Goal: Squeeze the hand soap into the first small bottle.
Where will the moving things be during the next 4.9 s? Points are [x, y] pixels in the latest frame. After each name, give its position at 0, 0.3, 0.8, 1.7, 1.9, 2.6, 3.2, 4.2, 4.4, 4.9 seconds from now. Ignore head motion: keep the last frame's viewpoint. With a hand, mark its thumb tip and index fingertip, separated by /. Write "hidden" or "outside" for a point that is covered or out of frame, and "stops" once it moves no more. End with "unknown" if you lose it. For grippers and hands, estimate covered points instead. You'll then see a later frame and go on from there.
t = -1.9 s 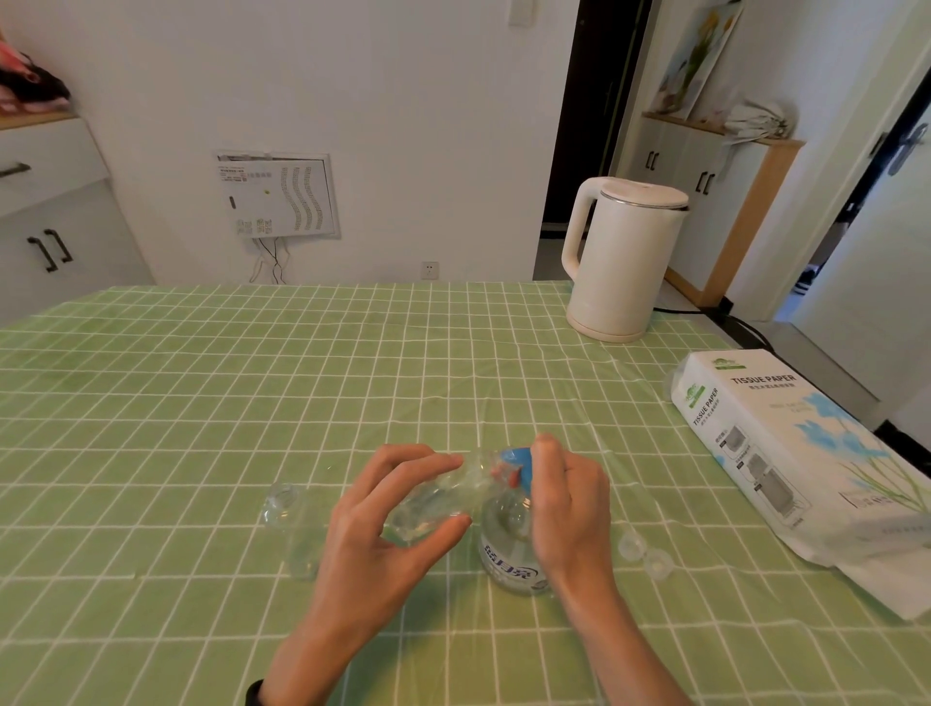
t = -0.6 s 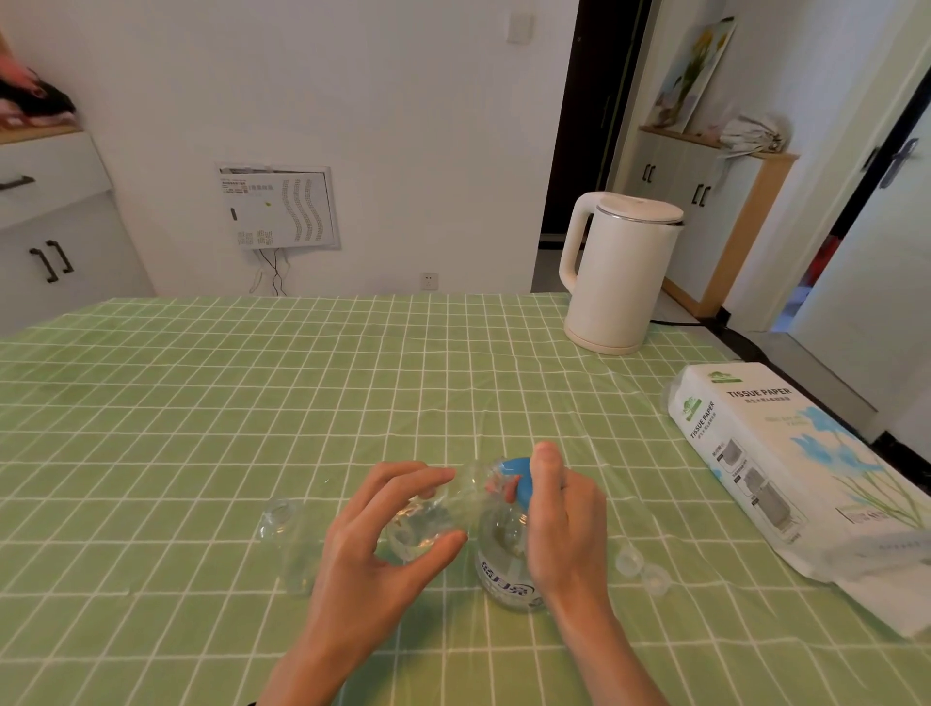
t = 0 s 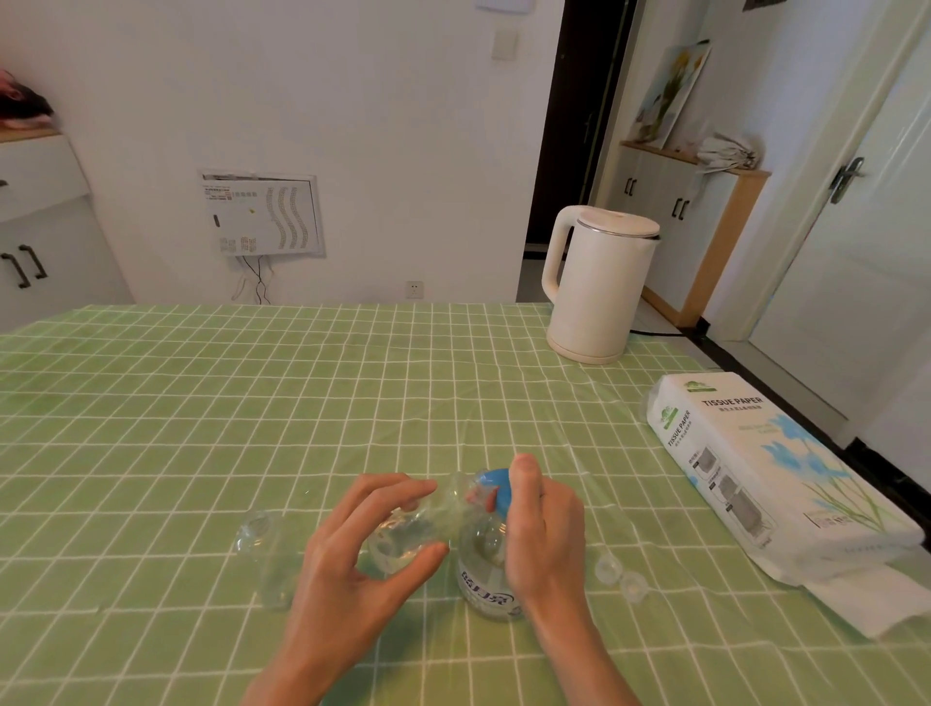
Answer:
right hand: [524, 458]/[481, 522] [527, 455]/[475, 515] [529, 453]/[478, 518] [520, 463]/[483, 522] [528, 452]/[482, 525] [522, 456]/[497, 532] [520, 459]/[498, 526] [521, 454]/[475, 519] [521, 454]/[492, 532] [522, 449]/[479, 527]

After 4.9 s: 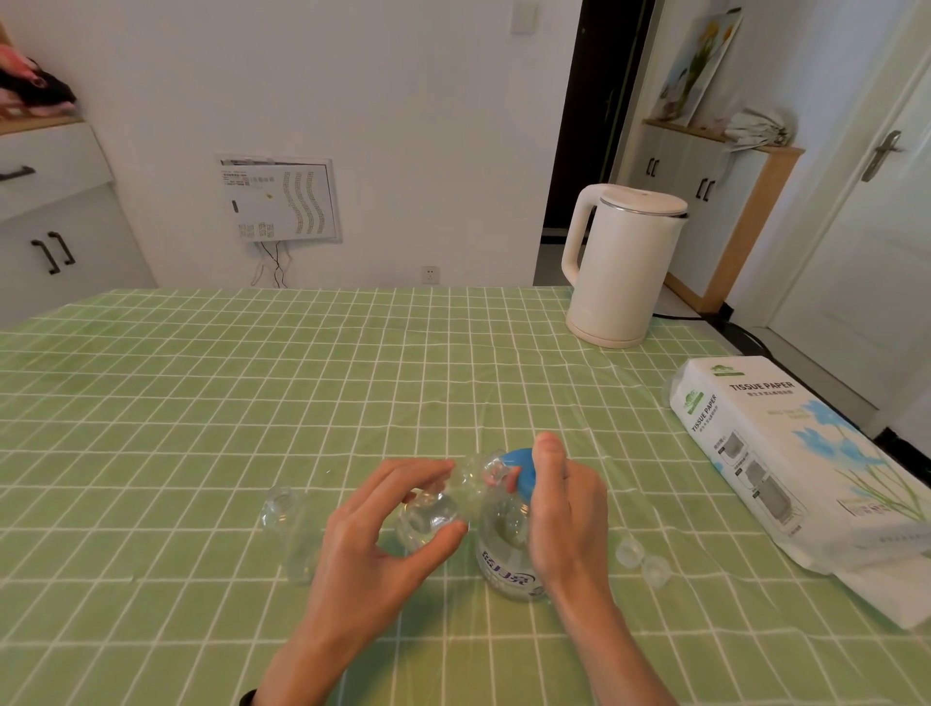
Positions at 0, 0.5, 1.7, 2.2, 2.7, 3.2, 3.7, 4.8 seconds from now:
right hand: [545, 430]/[501, 508] [542, 436]/[514, 518] [548, 434]/[498, 492] [540, 338]/[512, 394] [524, 410]/[512, 440] [523, 405]/[529, 427] [520, 402]/[526, 425] [524, 412]/[526, 435]

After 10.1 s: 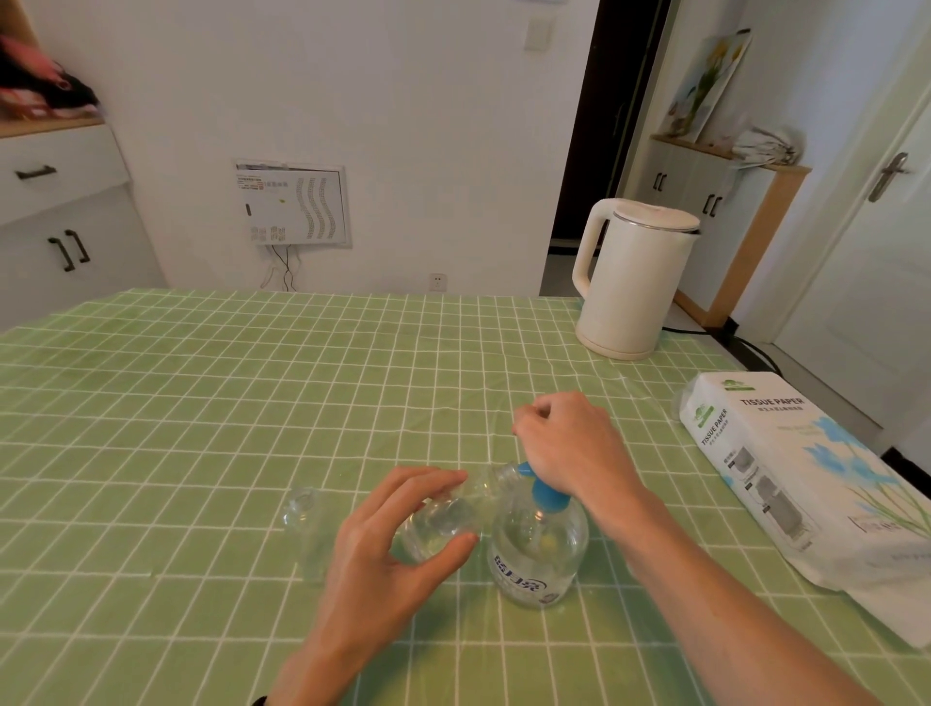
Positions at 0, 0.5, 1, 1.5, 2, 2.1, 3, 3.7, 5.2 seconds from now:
right hand: [526, 419]/[535, 446] [527, 415]/[538, 444] [527, 412]/[543, 437] [526, 421]/[542, 441] [527, 425]/[539, 445] [528, 421]/[540, 443] [533, 397]/[536, 439] [533, 398]/[532, 414] [530, 394]/[545, 380]

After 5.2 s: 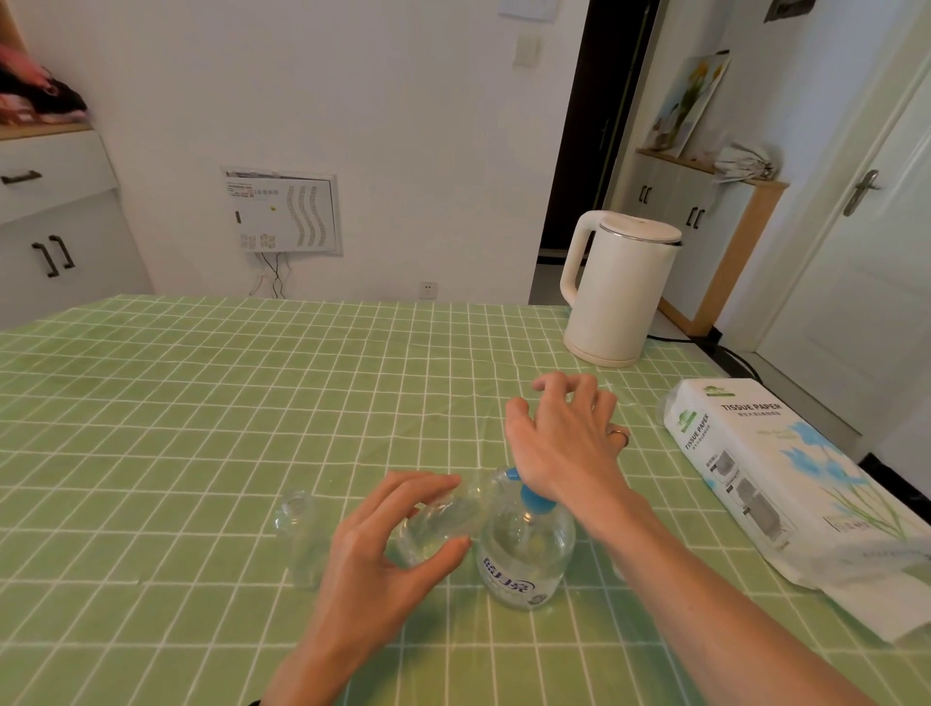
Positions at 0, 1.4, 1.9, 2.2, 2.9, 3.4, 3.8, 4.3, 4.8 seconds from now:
right hand: [519, 399]/[533, 386] [517, 388]/[519, 385] [516, 394]/[517, 395] [516, 393]/[515, 396] [510, 404]/[510, 415] [511, 396]/[512, 409] [512, 407]/[510, 428] [513, 410]/[513, 438] [516, 414]/[517, 444]

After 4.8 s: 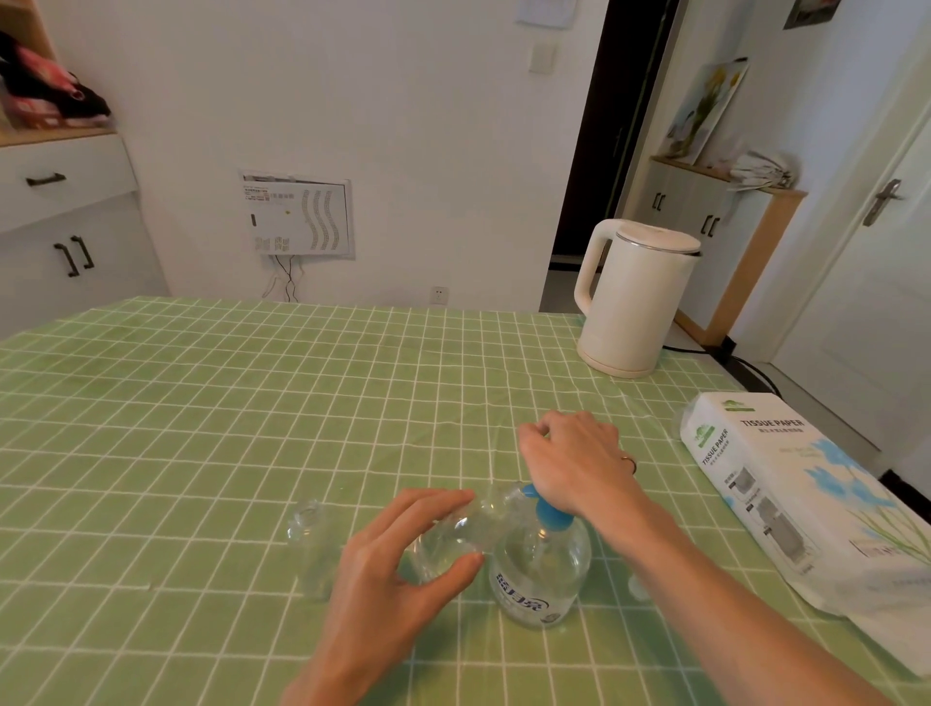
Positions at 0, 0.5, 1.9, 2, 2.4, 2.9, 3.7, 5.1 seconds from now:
right hand: [532, 426]/[532, 458] [533, 417]/[529, 445] [529, 416]/[537, 418] [530, 409]/[541, 411] [531, 420]/[533, 431] [534, 419]/[532, 435] [538, 410]/[546, 411] [538, 407]/[559, 387]

